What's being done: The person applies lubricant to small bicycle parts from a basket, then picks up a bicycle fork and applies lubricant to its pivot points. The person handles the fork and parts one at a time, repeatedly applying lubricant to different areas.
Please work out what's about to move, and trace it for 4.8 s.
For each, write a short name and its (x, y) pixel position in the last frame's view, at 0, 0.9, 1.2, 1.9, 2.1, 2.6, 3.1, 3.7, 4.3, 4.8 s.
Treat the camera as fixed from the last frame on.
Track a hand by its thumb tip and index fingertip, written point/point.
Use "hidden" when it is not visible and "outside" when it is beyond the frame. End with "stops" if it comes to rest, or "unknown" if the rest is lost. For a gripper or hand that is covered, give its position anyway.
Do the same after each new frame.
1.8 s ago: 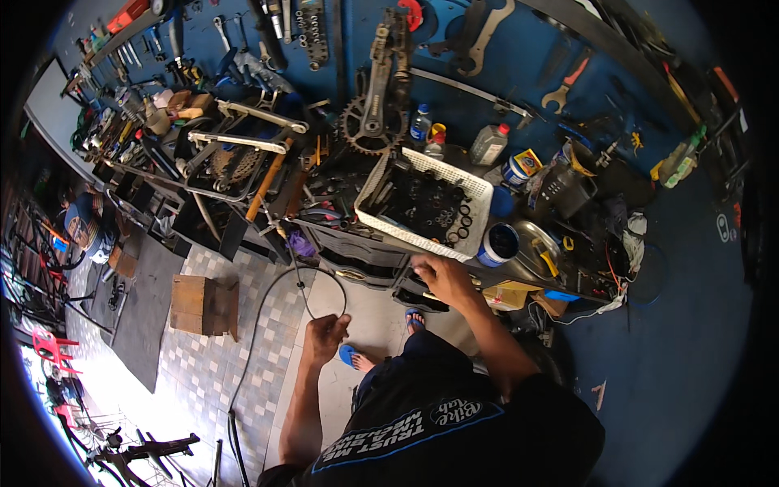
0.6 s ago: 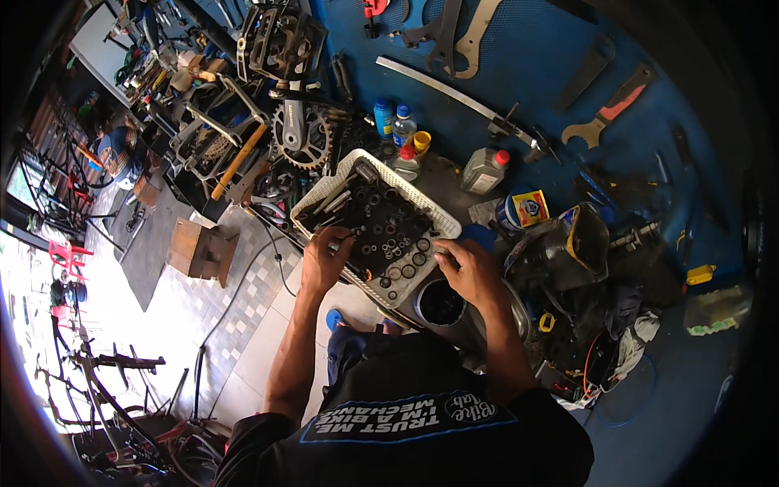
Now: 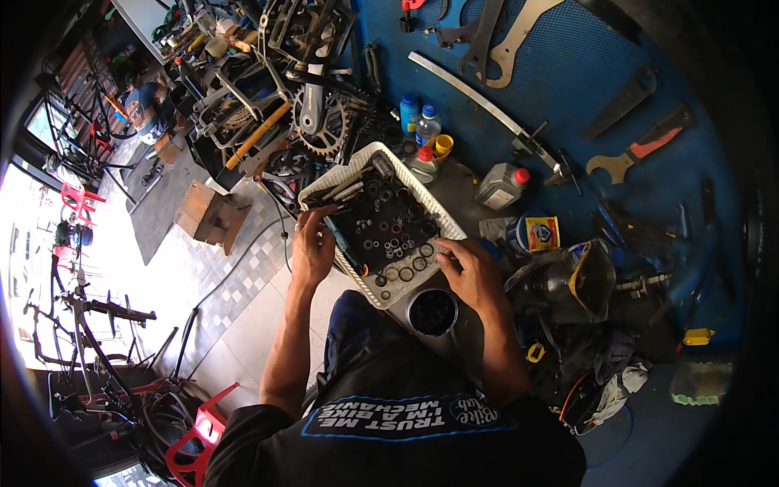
blue-handled tool: (337, 236) (337, 236) (332, 229) (471, 230) (489, 258) (487, 266) (475, 261) (494, 266) (494, 244) (369, 181)
round black bearing hub part: hidden hidden hidden hidden hidden hidden hidden hidden (346, 242) (336, 281)
left hand: (326, 230)/(332, 209) (328, 230)/(328, 222) (332, 253)/(333, 245) (373, 217)/(370, 203) (395, 207)/(387, 186) (404, 207)/(398, 183) (397, 209)/(396, 188) (411, 215)/(413, 208) (335, 246)/(335, 238) (328, 285)/(328, 270)
right hand: (440, 258)/(439, 241) (365, 249)/(367, 223) (345, 236)/(345, 209) (453, 224)/(475, 209) (469, 254)/(497, 241) (466, 262)/(491, 248) (461, 260)/(484, 246) (473, 258)/(497, 248) (484, 245)/(488, 230) (384, 182)/(389, 169)

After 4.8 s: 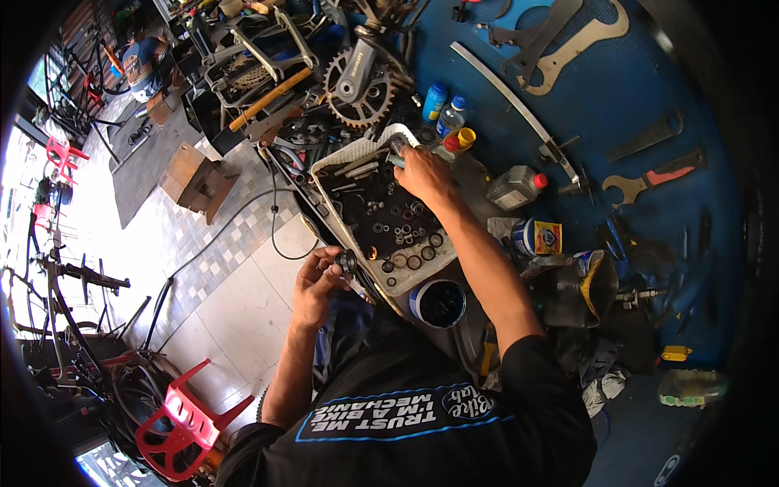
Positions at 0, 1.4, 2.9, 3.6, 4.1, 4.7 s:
blue-handled tool: (398, 162) (387, 153) (386, 168) (390, 169) (408, 150) (409, 230)
round black bearing hub part: (346, 263) (329, 274) (334, 276) (322, 273) (327, 269) (344, 259)
short metal cylinder: (398, 145) (355, 196) stops
left hand: (337, 267)/(337, 251) (322, 279)/(320, 263) (325, 280)/(325, 263) (301, 275)/(322, 255) (307, 269)/(329, 252) (323, 233)/(353, 242)
right hand: (400, 166)/(407, 154) (398, 162)/(397, 154) (393, 172)/(393, 166) (392, 177)/(399, 169) (392, 163)/(395, 168) (404, 210)/(395, 191)

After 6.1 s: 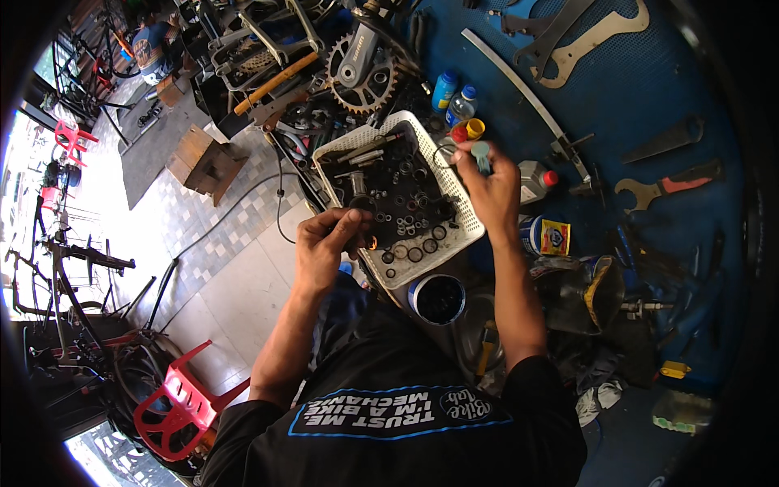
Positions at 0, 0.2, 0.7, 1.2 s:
blue-handled tool: (481, 156) (474, 140) (397, 176) (393, 147)
thin dark ring: (360, 208) (346, 223) (333, 241) (327, 242)
left hand: (355, 213)/(366, 219) (340, 224)/(352, 229) (327, 244)/(337, 249) (320, 246)/(332, 249)
right hand: (455, 155)/(458, 149) (458, 140)/(464, 136) (404, 179)/(405, 170) (398, 154)/(406, 147)

